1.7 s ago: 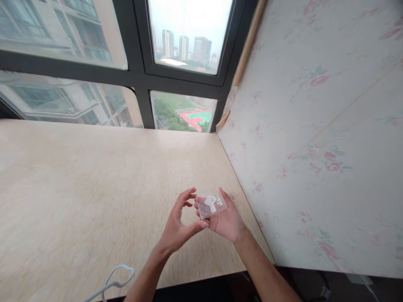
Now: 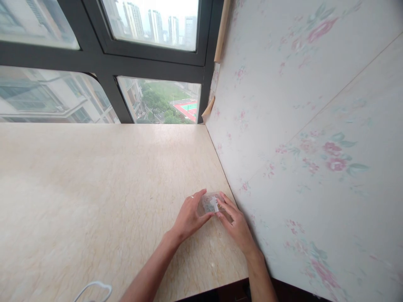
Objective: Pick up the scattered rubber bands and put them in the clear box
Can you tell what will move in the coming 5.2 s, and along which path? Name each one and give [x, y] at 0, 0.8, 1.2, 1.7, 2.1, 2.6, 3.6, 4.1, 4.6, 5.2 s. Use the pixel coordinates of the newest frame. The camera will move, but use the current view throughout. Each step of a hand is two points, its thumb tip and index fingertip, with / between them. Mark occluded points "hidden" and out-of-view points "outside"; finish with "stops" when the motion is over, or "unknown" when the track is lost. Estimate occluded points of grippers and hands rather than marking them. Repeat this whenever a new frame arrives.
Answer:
left hand: [212, 213]/[206, 192] [212, 213]/[210, 193] [209, 215]/[207, 194] [209, 215]/[206, 192] [209, 216]/[207, 193] [209, 215]/[205, 194] [96, 253]/[103, 242] [95, 251]/[101, 241] [99, 251]/[106, 242] [105, 248]/[112, 240]
right hand: [218, 212]/[215, 198] [218, 210]/[211, 202] [222, 212]/[213, 205] [222, 210]/[212, 201] [222, 210]/[213, 201] [221, 211]/[213, 204] [184, 221]/[175, 201] [117, 253]/[114, 255] [118, 256]/[115, 257] [119, 260]/[114, 269]

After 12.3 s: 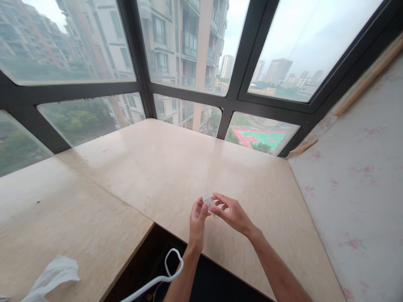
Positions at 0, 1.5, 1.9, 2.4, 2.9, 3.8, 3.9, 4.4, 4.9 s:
clear plastic box: [208, 205] [209, 204] [203, 202] [175, 173] [171, 174] [267, 218] [286, 229] [293, 232] [294, 234]
clear box lid with white label: [209, 202] [212, 202] [236, 209] [234, 210] [232, 209] [298, 214] [305, 219] [301, 216] [304, 220]
bunch of colorful rubber bands: [208, 206] [207, 207] [201, 206] [191, 191] [183, 178] stops
left hand: [205, 203]/[206, 197] [199, 200]/[209, 198] [193, 198]/[204, 196] [176, 171]/[176, 173] [176, 169]/[169, 169] [266, 230]/[262, 211] [280, 241]/[278, 221] [294, 248]/[289, 222] [293, 250]/[287, 218]
right hand: [211, 208]/[209, 195] [220, 203]/[214, 194] [243, 202]/[232, 200] [241, 205]/[230, 203] [239, 205]/[230, 204] [311, 215]/[302, 214] [310, 220]/[309, 221] [309, 219]/[304, 211] [340, 246]/[323, 232]

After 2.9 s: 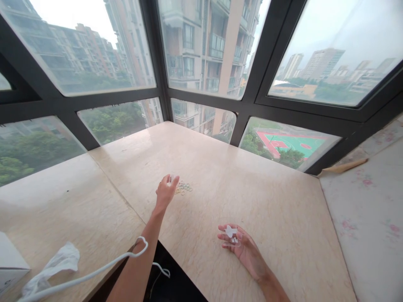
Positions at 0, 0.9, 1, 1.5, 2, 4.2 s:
clear plastic box: [170, 183] [268, 257] [295, 280] [308, 285] [309, 288] [311, 294]
clear box lid with white label: [231, 233] [324, 261] [335, 271] [329, 263] [335, 271] [335, 271]
left hand: [177, 177]/[172, 175] [270, 273]/[269, 245] [289, 295]/[289, 265] outside/[309, 269] outside/[305, 262] [215, 183]/[213, 184]
right hand: [238, 232]/[228, 228] [343, 272]/[330, 265] [342, 277]/[341, 278] [342, 273]/[335, 258] outside [256, 295]/outside

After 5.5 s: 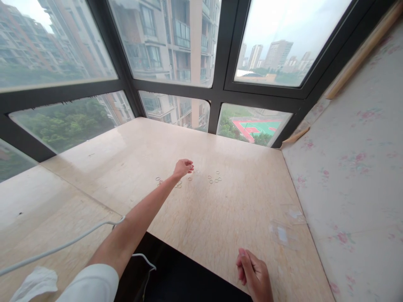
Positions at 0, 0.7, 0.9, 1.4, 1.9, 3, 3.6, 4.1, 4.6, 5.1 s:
bunch of colorful rubber bands: [178, 180] [171, 183] [175, 184] [177, 182] [201, 184] stops
left hand: [193, 166]/[193, 164] [172, 180]/[167, 171] [181, 191]/[177, 179] [177, 180]/[172, 170] [206, 200]/[207, 187] [200, 190]/[202, 193] [186, 184]/[186, 179] [209, 195]/[210, 198] [203, 177]/[204, 180] [196, 175]/[196, 176]

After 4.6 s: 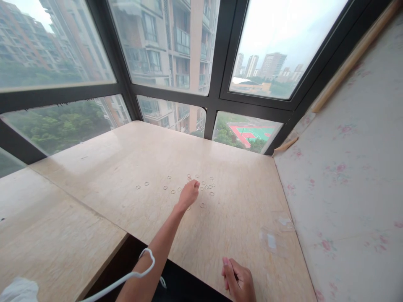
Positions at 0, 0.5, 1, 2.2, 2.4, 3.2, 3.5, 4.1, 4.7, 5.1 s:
left hand: [197, 183]/[199, 187] [191, 181]/[191, 182] [171, 174]/[171, 174] [222, 220]/[213, 229] [222, 220]/[214, 229] [185, 208]/[181, 195] [177, 223]/[175, 210] [197, 233]/[200, 235] [193, 233]/[197, 235] [194, 231]/[197, 233]
right hand: [226, 260]/[224, 282] [226, 260]/[224, 280] [225, 260]/[224, 280] [223, 266]/[239, 291] [225, 260]/[234, 293] [225, 262]/[227, 291] [224, 261]/[228, 290] [204, 184]/[204, 183] [196, 180]/[195, 180] [187, 182]/[186, 180]

